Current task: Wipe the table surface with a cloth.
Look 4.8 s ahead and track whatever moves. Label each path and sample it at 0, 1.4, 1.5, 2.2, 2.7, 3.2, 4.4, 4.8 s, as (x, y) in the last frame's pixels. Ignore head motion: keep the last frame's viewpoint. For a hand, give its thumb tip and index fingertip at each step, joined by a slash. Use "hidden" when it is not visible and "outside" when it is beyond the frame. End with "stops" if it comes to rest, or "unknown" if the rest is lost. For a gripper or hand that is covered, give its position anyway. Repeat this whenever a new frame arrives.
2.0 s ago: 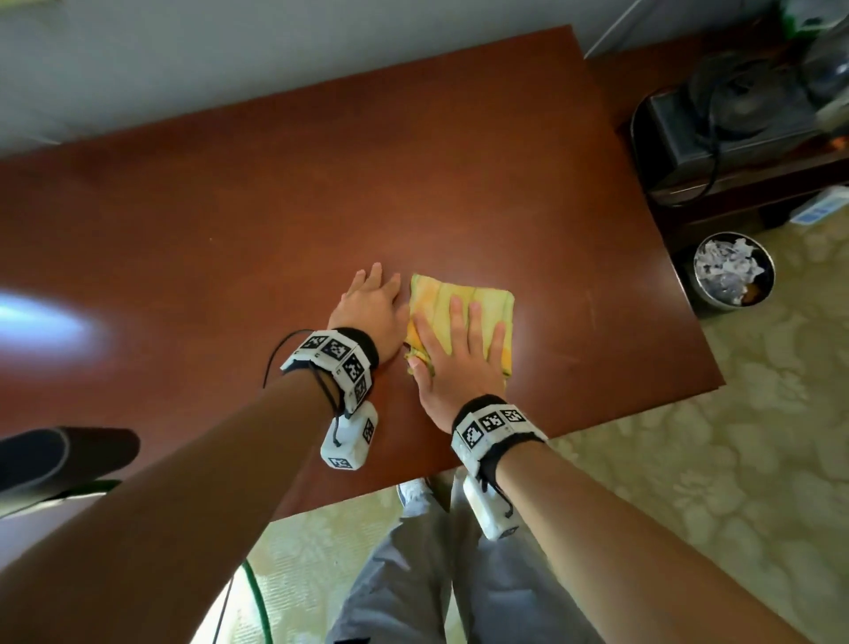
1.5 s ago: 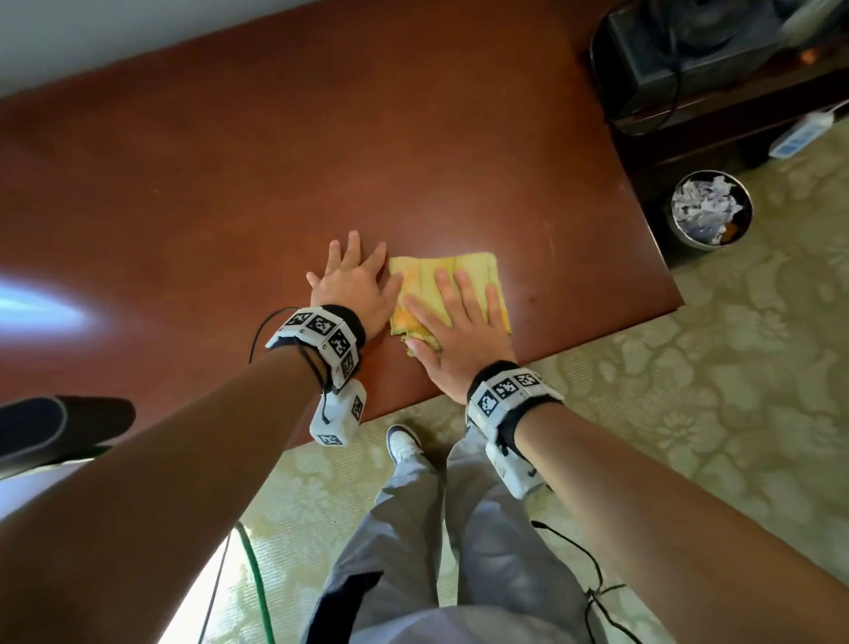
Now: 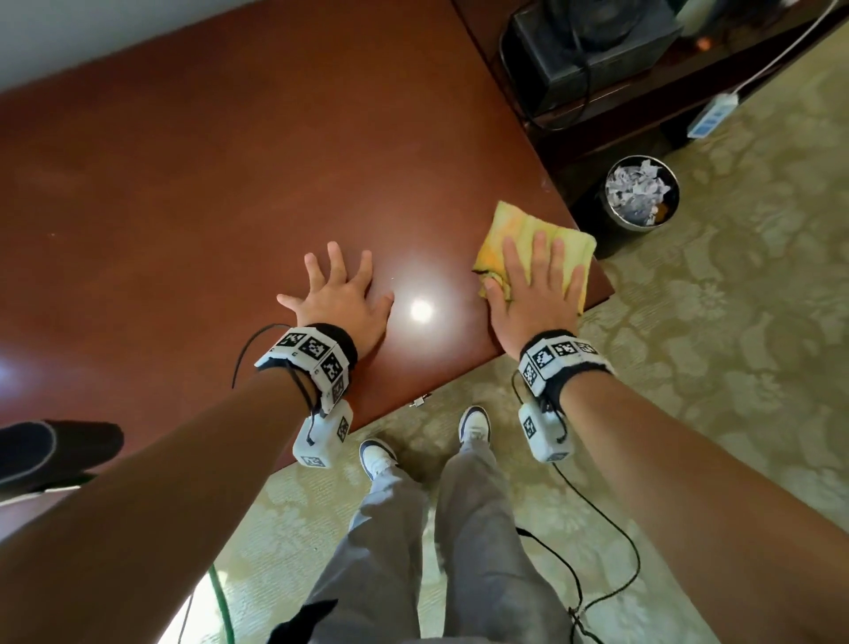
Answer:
yellow folded cloth: (535, 256) (522, 188) (533, 182) (536, 226) (531, 199) (469, 92) (400, 127) (386, 180)
left hand: (387, 288)/(367, 251) (406, 259)/(376, 234) (408, 264)/(374, 234) (446, 240)/(419, 203) (473, 214)/(432, 182) (396, 138)/(347, 99) (342, 182)/(315, 149) (316, 250)/(276, 225)
right hand: (493, 281)/(515, 241) (486, 219)/(491, 181) (497, 211)/(508, 170) (504, 265)/(505, 224) (498, 237)/(500, 193) (438, 127)/(440, 84) (373, 171)/(367, 128) (361, 225)/(354, 183)

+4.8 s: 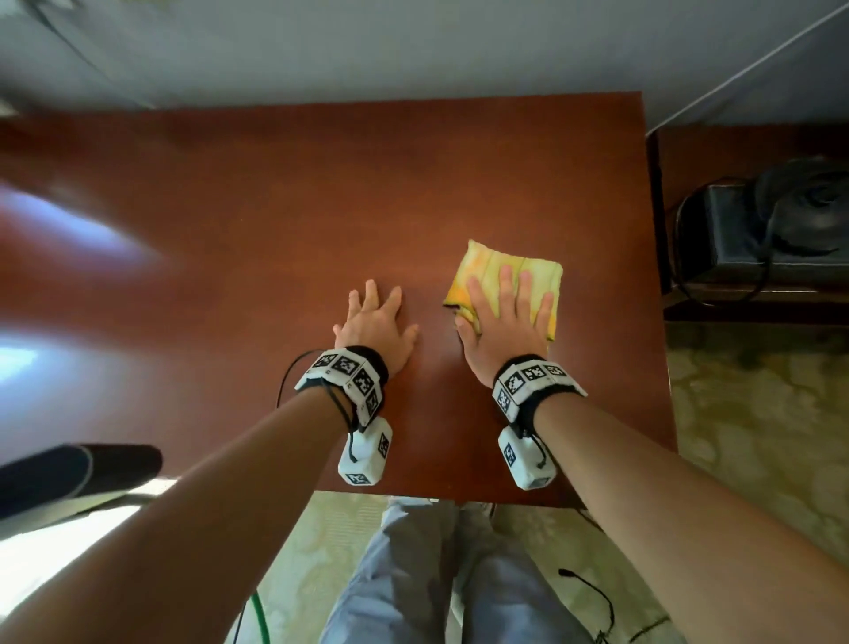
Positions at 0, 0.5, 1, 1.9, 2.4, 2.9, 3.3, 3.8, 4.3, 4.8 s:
yellow folded cloth: (505, 289) (440, 227) (217, 247) (218, 209) (31, 314) outside outside outside outside outside
left hand: (415, 322)/(396, 285) (305, 321)/(277, 285) (164, 301)/(146, 272) (121, 288)/(108, 264) outside outside outside outside outside outside
right hand: (463, 318)/(476, 278) (392, 250)/(414, 214) (169, 283)/(173, 247) (172, 235)/(186, 199) outside outside outside outside outside outside

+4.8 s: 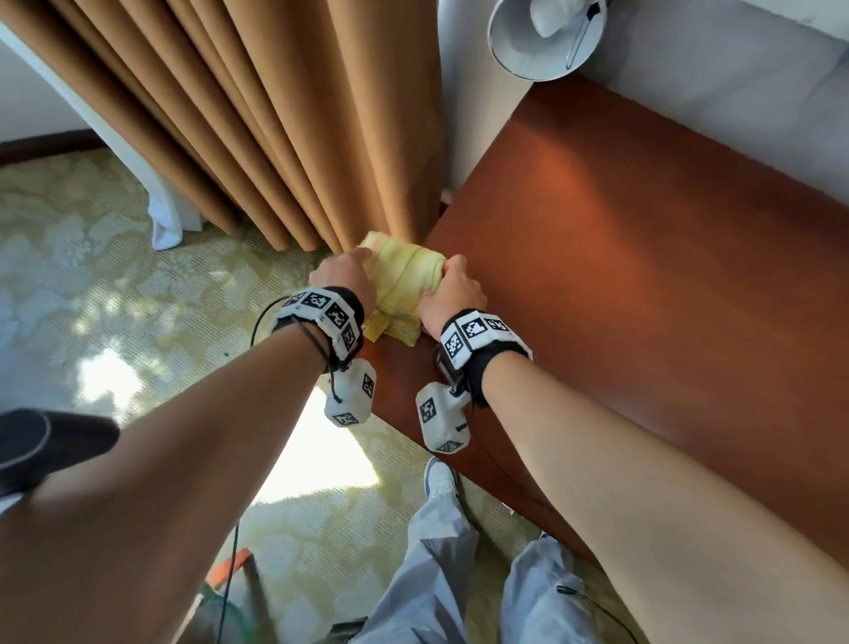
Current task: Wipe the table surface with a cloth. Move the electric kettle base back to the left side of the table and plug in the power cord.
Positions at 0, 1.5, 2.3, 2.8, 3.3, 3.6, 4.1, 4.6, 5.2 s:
yellow folded cloth: (399, 283) (411, 352) (421, 363) (382, 349) stops
left hand: (356, 280)/(367, 245) (408, 369)/(405, 313) (417, 325)/(417, 305) (591, 312)/(583, 328) outside outside unknown
right hand: (433, 292)/(444, 274) (450, 361)/(461, 322) (452, 341)/(460, 319) (687, 343)/(670, 349) outside outside unknown

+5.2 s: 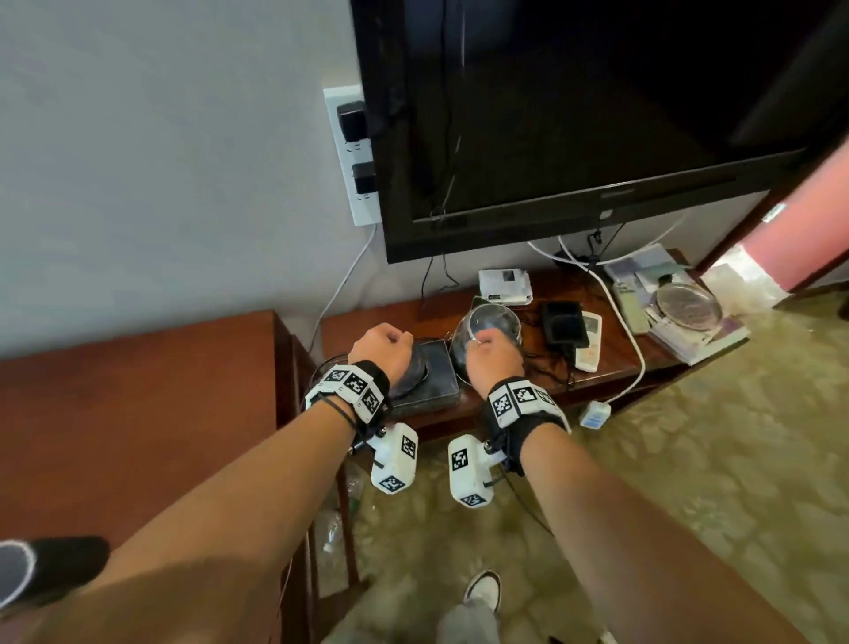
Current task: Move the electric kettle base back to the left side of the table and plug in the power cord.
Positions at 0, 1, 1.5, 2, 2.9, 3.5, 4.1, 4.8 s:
round black kettle base: (410, 368) (392, 369) (383, 366) (343, 373) outside outside outside outside
left hand: (407, 331)/(407, 342) (375, 349)/(353, 371) (367, 345)/(362, 360) (318, 352)/(321, 367) outside outside outside outside
right hand: (474, 343)/(474, 338) (410, 339)/(421, 331) (412, 341)/(409, 344) (366, 341)/(363, 337) outside outside outside outside

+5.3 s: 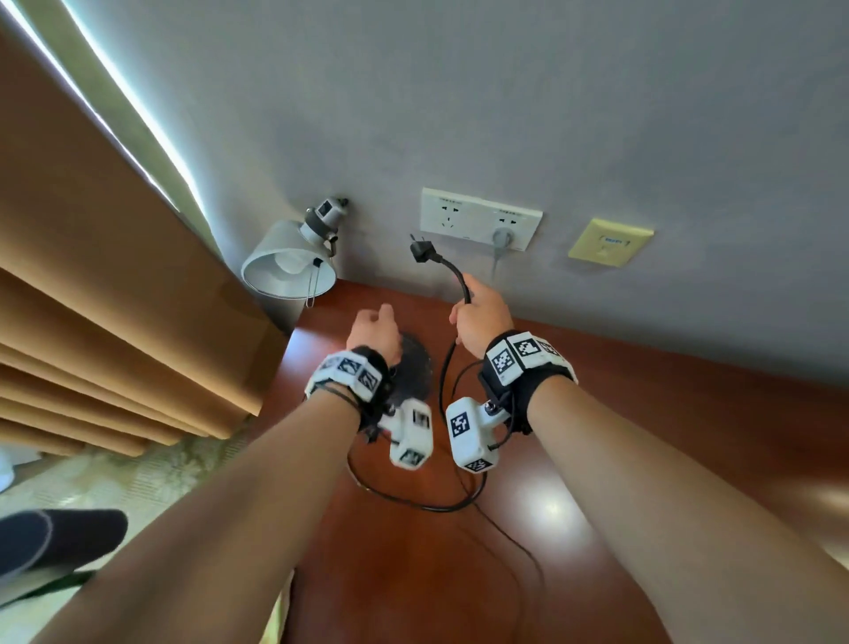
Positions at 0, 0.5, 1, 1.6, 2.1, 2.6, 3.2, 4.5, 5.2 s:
black power plug with cord: (422, 250) (432, 243) (431, 237) (439, 240) (445, 238) stops
left hand: (387, 303)/(385, 318) (425, 245)/(433, 250) (440, 243)/(425, 236) (450, 247)/(432, 241) (453, 242)/(434, 237) (442, 244)/(431, 233) (446, 241)/(435, 233) (443, 237)/(430, 246) (448, 234)/(431, 249)
right hand: (466, 310)/(446, 275) (463, 309)/(445, 275) (463, 311)/(447, 290) (473, 291)/(456, 277) (456, 234)/(460, 250) (439, 231)/(450, 245) (444, 239)/(455, 247) (447, 230)/(457, 247) (491, 222)/(494, 238)

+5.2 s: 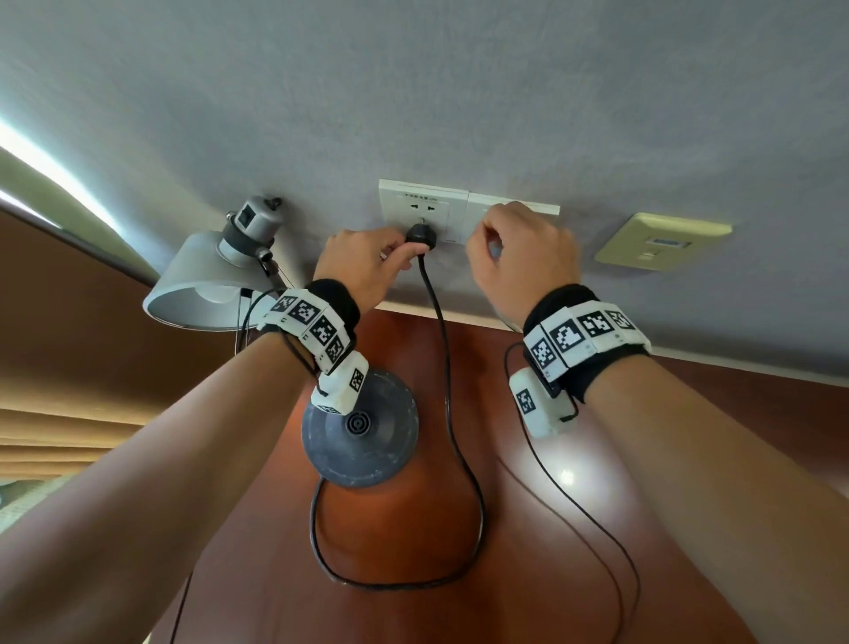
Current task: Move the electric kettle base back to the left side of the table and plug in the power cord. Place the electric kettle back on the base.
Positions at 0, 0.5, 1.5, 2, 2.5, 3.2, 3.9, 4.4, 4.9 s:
left hand: (424, 240)/(405, 258) (422, 232)/(408, 255) (591, 356)/(605, 373) outside unknown
right hand: (482, 226)/(489, 248) (478, 241)/(488, 256) (744, 423)/(730, 388) outside unknown

